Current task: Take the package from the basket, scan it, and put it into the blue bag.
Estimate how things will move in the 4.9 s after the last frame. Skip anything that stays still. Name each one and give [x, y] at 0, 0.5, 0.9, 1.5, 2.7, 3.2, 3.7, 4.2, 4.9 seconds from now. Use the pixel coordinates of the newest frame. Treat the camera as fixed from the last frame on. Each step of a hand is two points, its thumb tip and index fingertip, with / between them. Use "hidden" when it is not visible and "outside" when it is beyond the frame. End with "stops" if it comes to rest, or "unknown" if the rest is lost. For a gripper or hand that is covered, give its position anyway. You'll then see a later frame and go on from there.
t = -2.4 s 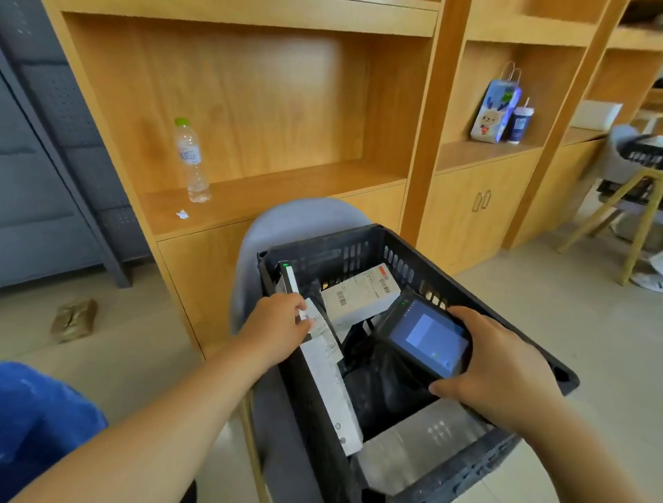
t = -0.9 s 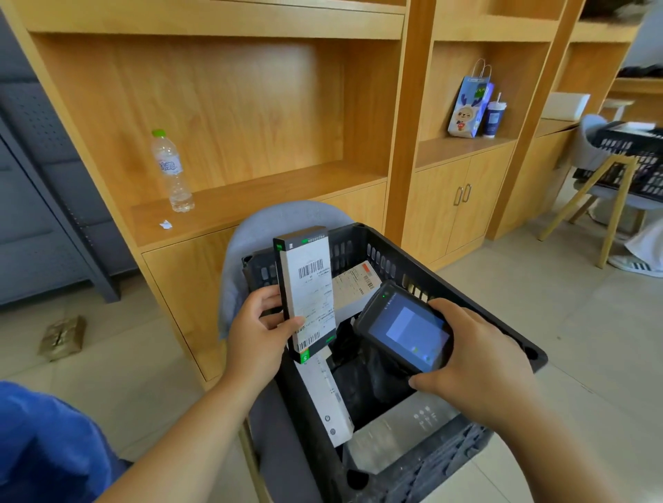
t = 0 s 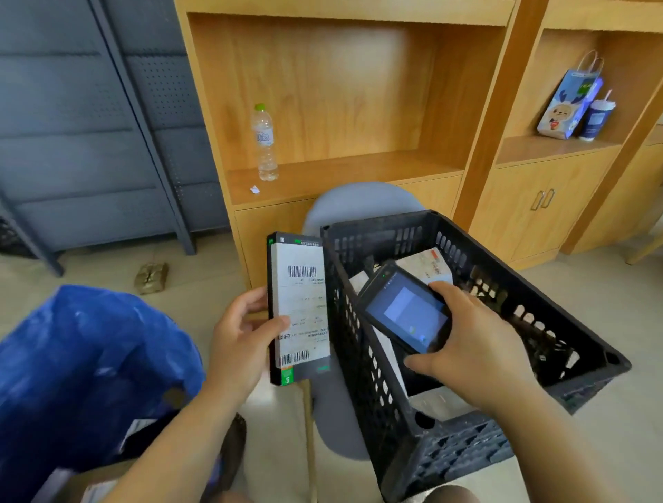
black handheld scanner: [404, 309] [259, 351] [321, 331] [485, 315] [513, 309] [515, 318] [485, 342] [484, 346] [297, 338]
slim black and green box: [299, 308] [113, 430] hidden hidden hidden hidden hidden hidden hidden
white box with blue logo: [390, 358] [390, 358] [390, 358] [390, 358] [400, 350] [400, 277] [361, 271] [357, 277] [124, 370]
left hand: [284, 318]/[274, 289] [111, 418]/[99, 412] [193, 404]/[188, 400] [361, 316]/[357, 313] [412, 311]/[414, 297] [389, 274]/[377, 252] [347, 283]/[328, 257] [341, 294]/[317, 263] [100, 403]/[62, 381]
right hand: [401, 360]/[426, 284] [266, 411]/[276, 325] [325, 385]/[340, 303] [479, 363]/[507, 294] [510, 349]/[535, 293] [510, 363]/[543, 297] [483, 389]/[504, 315] [485, 393]/[507, 317] [302, 397]/[316, 306]

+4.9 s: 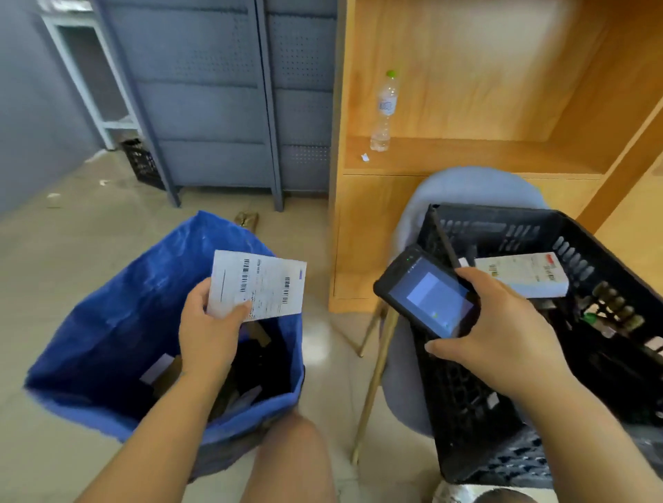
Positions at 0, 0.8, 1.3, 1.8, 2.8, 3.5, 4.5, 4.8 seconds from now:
black handheld scanner: [428, 295] [565, 319] outside [617, 296] [649, 308] outside [465, 297] [391, 303]
white box with blue logo: [258, 285] hidden hidden hidden hidden hidden [265, 378] [265, 378]
black mailer with long white label: [483, 287] [483, 287] [483, 287] [460, 298] [542, 247] [565, 228] [356, 256] [247, 306]
left hand: [245, 304]/[223, 278] [404, 283]/[399, 278] [506, 276]/[505, 265] [457, 265]/[476, 260] [499, 235]/[496, 217] [512, 244]/[491, 235] [318, 290]/[310, 280] [232, 318]/[214, 310]
right hand: [425, 347]/[452, 270] [551, 372]/[598, 300] [652, 364]/outside [609, 326]/[648, 283] [632, 343]/outside outside [458, 350]/[488, 279] [390, 360]/[411, 285]

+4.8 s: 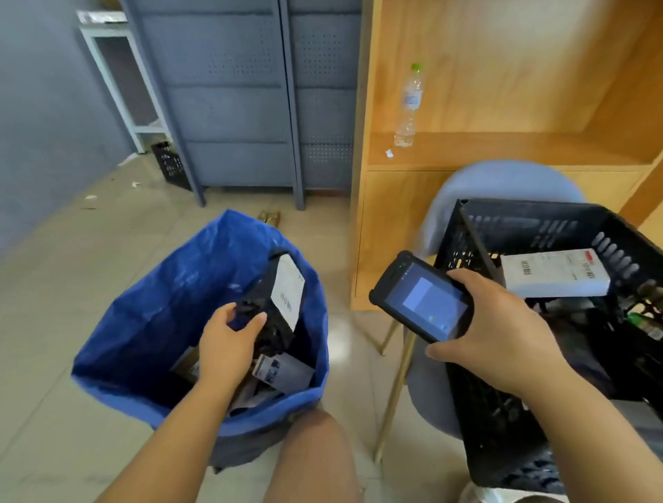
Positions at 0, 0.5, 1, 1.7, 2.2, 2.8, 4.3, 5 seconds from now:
black handheld scanner: [423, 299] [548, 293] outside outside outside outside [499, 293] [499, 300]
white box with red logo: [554, 273] [554, 273] [554, 273] [556, 273] [553, 294] [593, 257] [349, 282] hidden
left hand: [262, 313]/[244, 305] [382, 292]/[379, 290] [600, 290]/[594, 283] [569, 282]/[554, 244] [570, 295]/[565, 269] [594, 254]/[578, 220] [343, 280]/[317, 255] [330, 326]/[319, 325]
right hand: [423, 357]/[444, 281] [541, 344]/[581, 269] outside outside outside outside [492, 346]/[527, 272] [491, 354]/[527, 280]

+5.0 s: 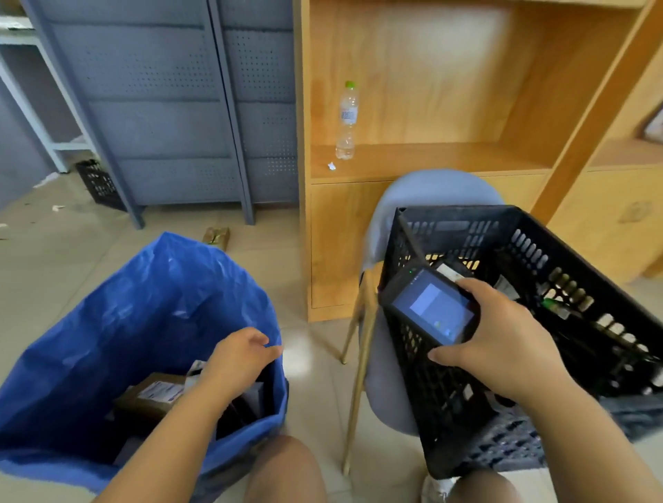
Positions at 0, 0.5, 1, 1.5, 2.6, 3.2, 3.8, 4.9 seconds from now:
black handheld scanner: [431, 304] [612, 328] outside outside outside outside outside outside
large gray box: [527, 405] [527, 405] [527, 405] [514, 416] [560, 283] [537, 281] [511, 317] [500, 354]
left hand: [280, 346]/[269, 346] [476, 300]/[465, 291] [536, 390]/[513, 369] [521, 407]/[521, 369] [560, 308]/[557, 250] [522, 308]/[546, 259] [511, 319]/[496, 265] [514, 344]/[532, 335]
right hand: [427, 356]/[453, 283] [594, 370]/[645, 314] [660, 379]/outside [658, 388]/outside outside outside [648, 364]/outside [658, 381]/outside

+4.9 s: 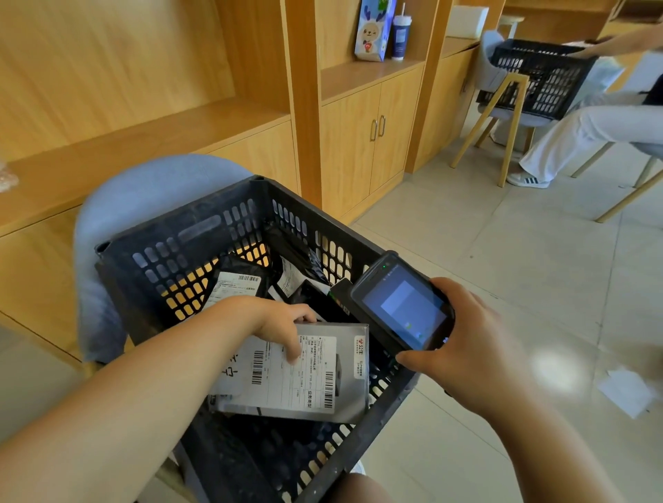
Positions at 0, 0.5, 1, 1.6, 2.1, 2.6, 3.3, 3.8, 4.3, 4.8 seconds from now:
black handheld scanner: [402, 304] [400, 296] [391, 321] [389, 350] [221, 383] outside [109, 417] [317, 289] [311, 240] [310, 243]
large gray box: [292, 371] [290, 360] [252, 284] [225, 280] [57, 286] outside outside stops
small black mailer with white label: [236, 286] [236, 286] [236, 286] [236, 286] [236, 286] [236, 286] [236, 286] [236, 286] [236, 304] [239, 303]
left hand: [293, 361]/[315, 326] [285, 342]/[301, 305] [246, 312]/[212, 274] [221, 324]/[173, 284] outside unknown
right hand: [399, 355]/[426, 281] [396, 347]/[425, 274] [385, 383]/[422, 288] [393, 422]/[427, 299] [219, 488]/[262, 318] outside outside/[140, 347] [313, 350]/[342, 257] [321, 278]/[325, 214] [321, 279]/[323, 228]

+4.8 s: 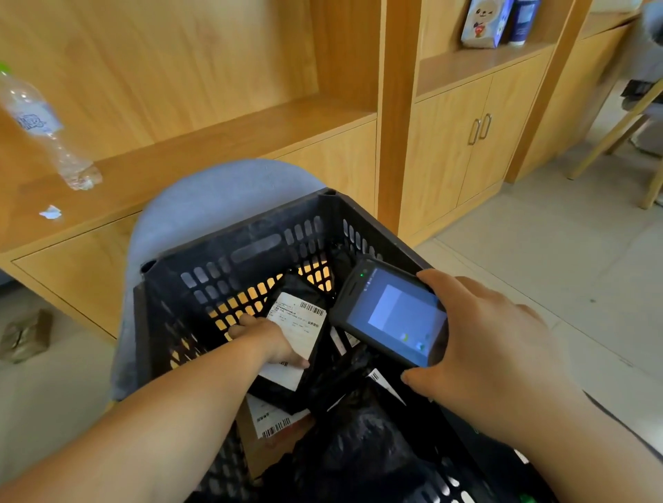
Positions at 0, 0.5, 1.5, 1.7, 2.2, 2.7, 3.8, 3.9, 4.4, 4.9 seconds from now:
black handheld scanner: [392, 313] [426, 338] hidden hidden hidden hidden [566, 450] [563, 434] [552, 416] [583, 449]
small black mailer with white label: [290, 340] [294, 342] [151, 372] [48, 438] outside outside hidden hidden hidden hidden
crumpled black mailer: [357, 451] [357, 451] [357, 451] [357, 451] [357, 451] [357, 451] [357, 451] [357, 451] [345, 495] [352, 399]
left hand: [310, 364]/[258, 327] [284, 352]/[258, 313] [140, 474]/[90, 381] outside outside outside [383, 430]/[379, 392] [381, 442]/[378, 379] [367, 476]/[358, 401] [362, 403]/[353, 341]
right hand: [404, 377]/[416, 291] [434, 407]/[457, 291] unknown

